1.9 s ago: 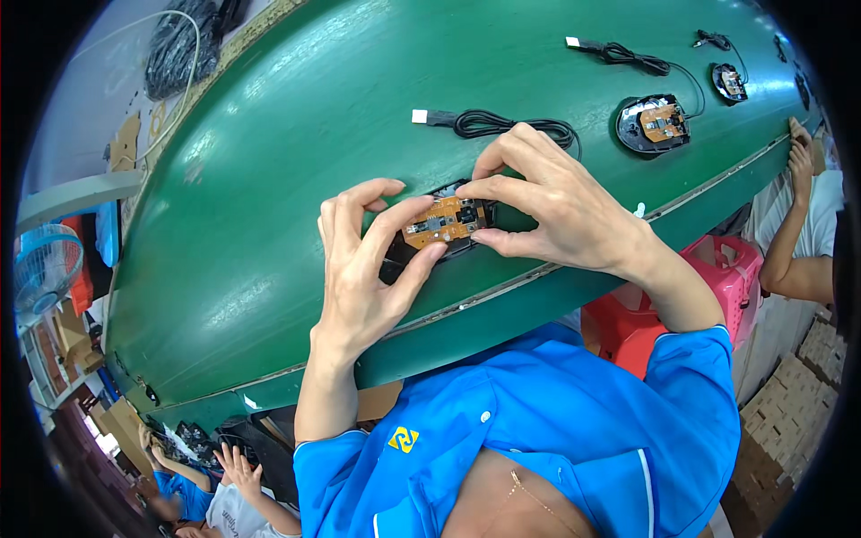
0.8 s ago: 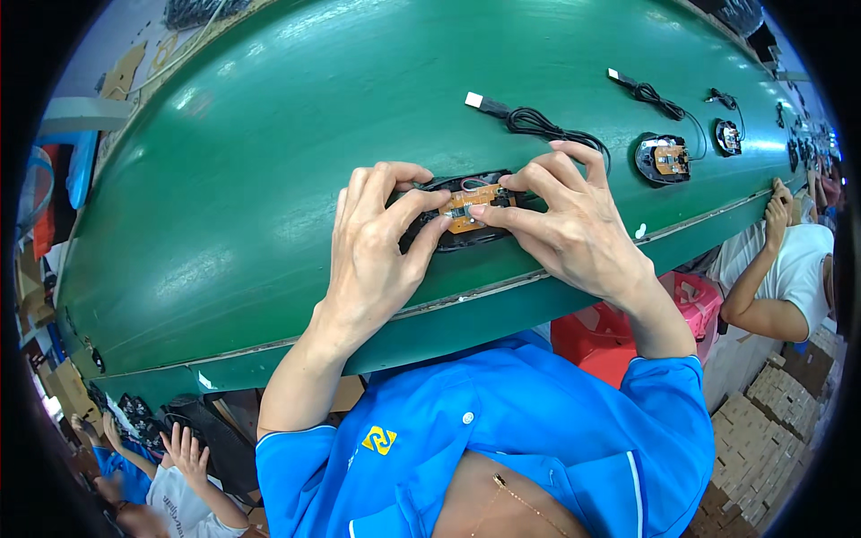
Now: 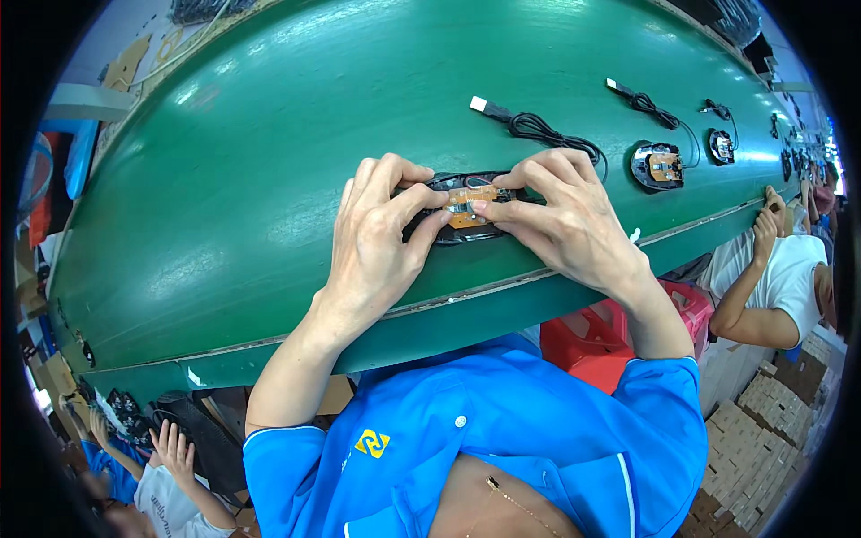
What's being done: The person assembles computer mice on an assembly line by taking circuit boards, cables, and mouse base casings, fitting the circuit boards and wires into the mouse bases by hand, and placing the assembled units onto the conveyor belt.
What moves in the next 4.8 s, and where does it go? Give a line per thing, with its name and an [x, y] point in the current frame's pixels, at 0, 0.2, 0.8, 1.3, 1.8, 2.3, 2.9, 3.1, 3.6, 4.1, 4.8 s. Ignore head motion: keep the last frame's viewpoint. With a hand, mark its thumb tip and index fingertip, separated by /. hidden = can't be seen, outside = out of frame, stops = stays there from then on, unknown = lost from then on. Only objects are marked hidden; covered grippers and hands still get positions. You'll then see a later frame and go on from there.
black mouse base: [465, 208] [464, 209] [471, 206] [470, 208] [471, 203] [511, 187] [510, 180] [529, 187] [503, 180] [506, 177] [528, 181]
orange circuit board with USB cable: [474, 206] [472, 206] [482, 204] [480, 206] [482, 200] [520, 187] [521, 175] [540, 183] [516, 176] [520, 174] [534, 176]
left hand: [437, 221]/[439, 204] [441, 219]/[440, 207] [447, 219]/[449, 206] [448, 211]/[445, 195] [446, 232]/[451, 193] [494, 209]/[502, 173] [130, 302]/[116, 300] [135, 328]/[126, 326] [225, 300]/[213, 272] [232, 316]/[222, 289] [503, 194]/[514, 158]
right hand: [503, 225]/[480, 208] [505, 221]/[483, 204] [504, 218]/[484, 202] [491, 216]/[477, 198] [495, 225]/[490, 192] [551, 198]/[541, 171] [548, 193]/[537, 153] [563, 203]/[555, 161] [533, 200]/[529, 173] [531, 198]/[522, 162] [528, 193]/[519, 162]

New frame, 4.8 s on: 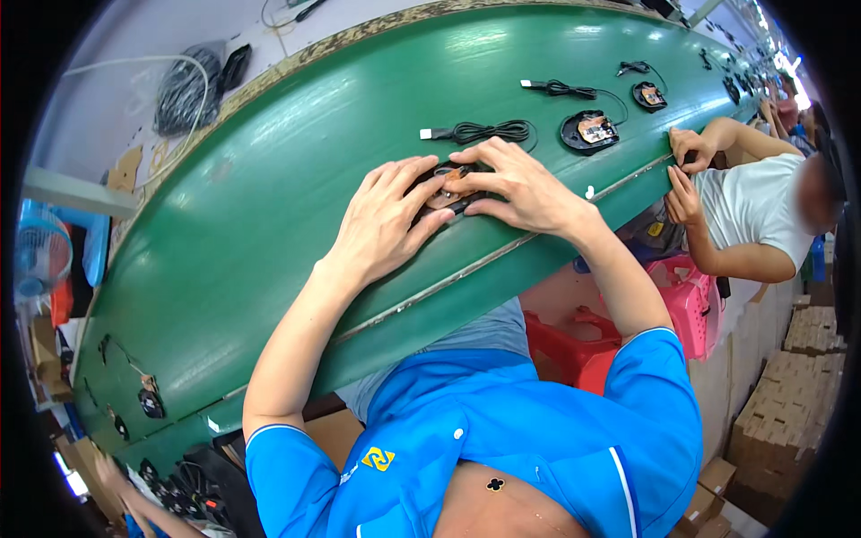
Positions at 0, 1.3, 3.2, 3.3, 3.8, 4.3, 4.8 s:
black mouse base: [451, 191] [450, 191] [492, 171] stops
orange circuit board with USB cable: [455, 186] [456, 186] [497, 168] stops
black mouse base: [151, 403] [151, 403] [151, 403] [152, 409] [157, 405] [172, 374] [312, 279]
orange circuit board with USB cable: [148, 383] [148, 383] [148, 383] [148, 383] [155, 364] [173, 303] [322, 174]
left hand: [444, 213]/[445, 180] [452, 217]/[441, 179] [162, 367]/[147, 358] [172, 378]/[150, 368] [191, 399]/[160, 367] [202, 366]/[170, 338] [322, 300]/[287, 264]
right hand: [471, 208]/[453, 183] [474, 195]/[467, 170] [348, 326]/[334, 320] [303, 343]/[292, 338] [173, 364]/[162, 355] [200, 290]/[193, 278] [364, 177]/[360, 146]

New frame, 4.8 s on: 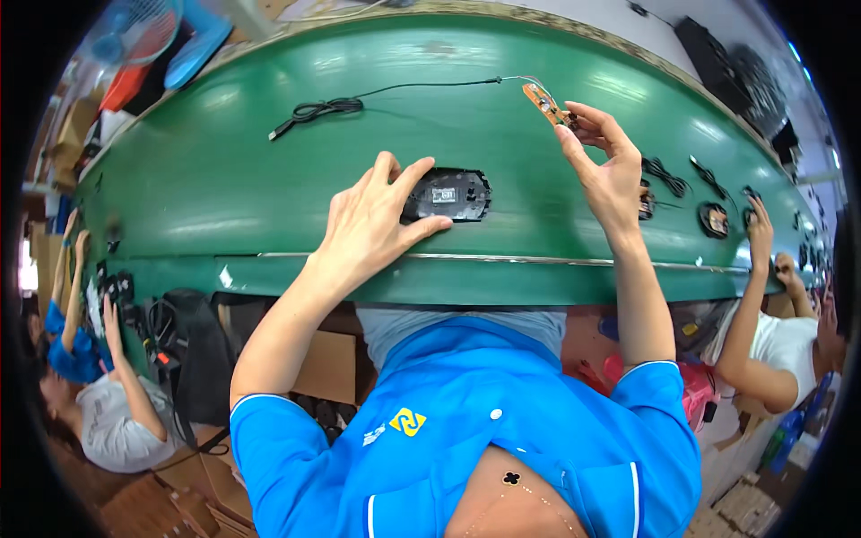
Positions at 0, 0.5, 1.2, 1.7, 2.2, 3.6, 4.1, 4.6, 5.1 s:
black mouse base: [447, 196] [483, 212] stops
orange circuit board with USB cable: [552, 109] [518, 180] [543, 201] [517, 193] [516, 179] [522, 190] [532, 194] [540, 206] [548, 207]
left hand: [435, 223]/[418, 170] [498, 154]/[494, 147] [510, 196]/[523, 183] [486, 189]/[483, 190] [475, 185]/[478, 183] [489, 202]/[498, 194] [495, 204]/[503, 197] [500, 211]/[508, 205] [507, 215]/[514, 209]
right hand: [552, 139]/[559, 112] [513, 188]/[518, 115] [531, 145]/[529, 145] [527, 177]/[520, 171] [529, 191]/[529, 184] [537, 198]/[536, 190] [542, 210]/[541, 205] [548, 219]/[543, 217] [551, 216]/[549, 215]

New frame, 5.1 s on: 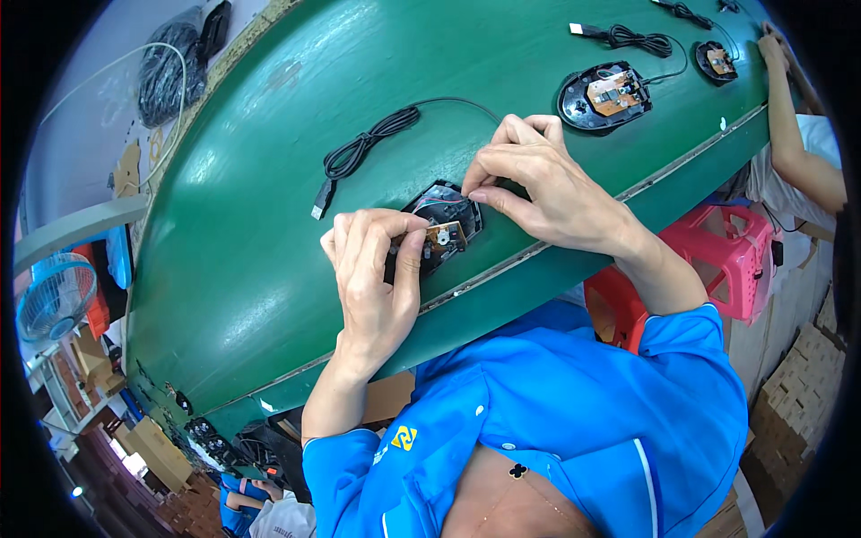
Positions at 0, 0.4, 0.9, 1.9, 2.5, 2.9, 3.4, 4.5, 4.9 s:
black mouse base: [440, 223] [440, 223] [440, 223] [465, 202] [465, 198] [465, 191] [470, 190] [475, 186] [442, 224]
orange circuit board with USB cable: [441, 239] [452, 229] [457, 221] [463, 214] [465, 201] [467, 194] [469, 191] [476, 184] [440, 219]
left hand: [422, 238]/[424, 230] [432, 230]/[432, 223] [437, 221]/[439, 215] [448, 208]/[449, 203] [457, 210]/[445, 185] [454, 204]/[447, 179] [460, 202]/[455, 174] [450, 204]/[450, 185] [418, 246]/[413, 239]
right hand: [479, 196]/[475, 197] [488, 179]/[481, 177] [497, 180]/[492, 179] [500, 221]/[477, 194] [509, 211]/[481, 177] [509, 203]/[481, 168] [511, 201]/[490, 167] [522, 197]/[485, 177] [484, 225]/[445, 224]

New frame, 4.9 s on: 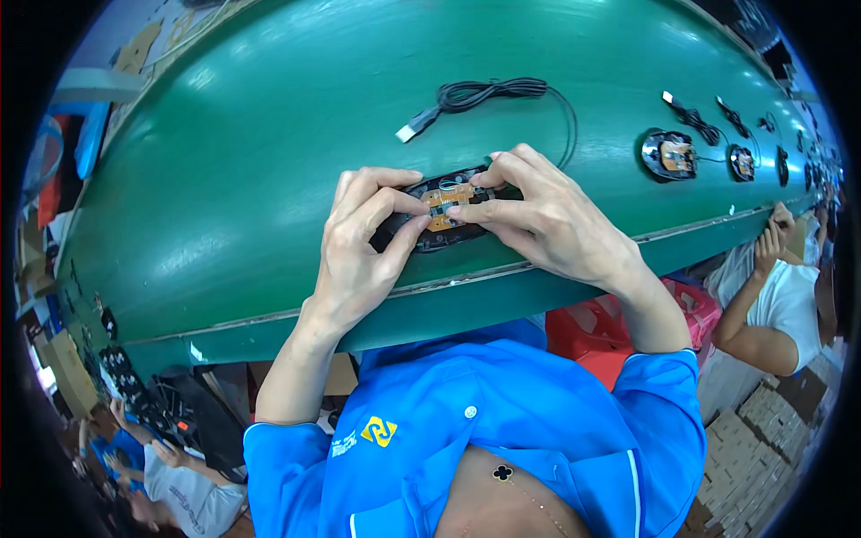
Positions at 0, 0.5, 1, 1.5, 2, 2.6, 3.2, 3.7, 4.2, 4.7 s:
black mouse base: [444, 211] [429, 217] [441, 212] [446, 209] [451, 205] [458, 205] [468, 205] [481, 198] [474, 202] [443, 209]
orange circuit board with USB cable: [455, 206] [444, 210] [453, 206] [458, 203] [463, 200] [471, 201] [480, 200] [489, 195] [485, 199] [455, 205]
left hand: [421, 224]/[421, 215] [419, 229]/[416, 202] [428, 223]/[426, 183] [427, 224]/[438, 180] [432, 222]/[444, 178] [447, 223]/[452, 175] [456, 222]/[465, 170] [470, 212]/[477, 169] [459, 215]/[467, 188] [426, 224]/[428, 197]
right hand: [492, 225]/[459, 212] [488, 226]/[453, 213] [498, 220]/[460, 204] [505, 213]/[468, 199] [502, 215]/[469, 199] [510, 213]/[481, 197] [519, 207]/[502, 199] [524, 207]/[508, 198] [518, 210]/[501, 192] [487, 220]/[466, 206]

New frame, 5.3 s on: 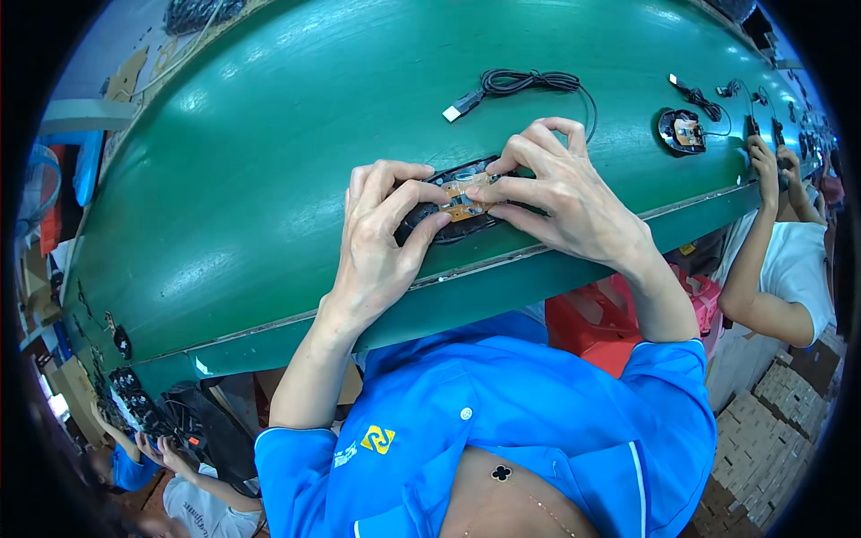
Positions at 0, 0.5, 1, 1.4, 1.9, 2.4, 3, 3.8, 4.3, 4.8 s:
black mouse base: [455, 203] [461, 201] [471, 200] [467, 206] [475, 202] [484, 200] [479, 206] [447, 213] [449, 208] [469, 202]
orange circuit board with USB cable: [467, 198] [473, 197] [477, 198] [479, 201] [482, 195] [491, 194] [483, 201] [459, 210] [462, 206] [472, 200]
left hand: [442, 223]/[442, 190] [448, 214]/[444, 174] [454, 213]/[454, 175] [459, 219]/[465, 174] [460, 215]/[471, 183] [468, 219]/[487, 180] [466, 219]/[478, 183] [426, 216]/[436, 189] [435, 222]/[429, 179] [457, 211]/[443, 152]
right hand: [503, 211]/[477, 194] [507, 211]/[481, 195] [505, 208]/[485, 192] [508, 206]/[481, 185] [508, 210]/[496, 164] [517, 207]/[514, 175] [508, 208]/[502, 171] [488, 215]/[462, 201] [487, 212]/[465, 196] [492, 213]/[473, 195]

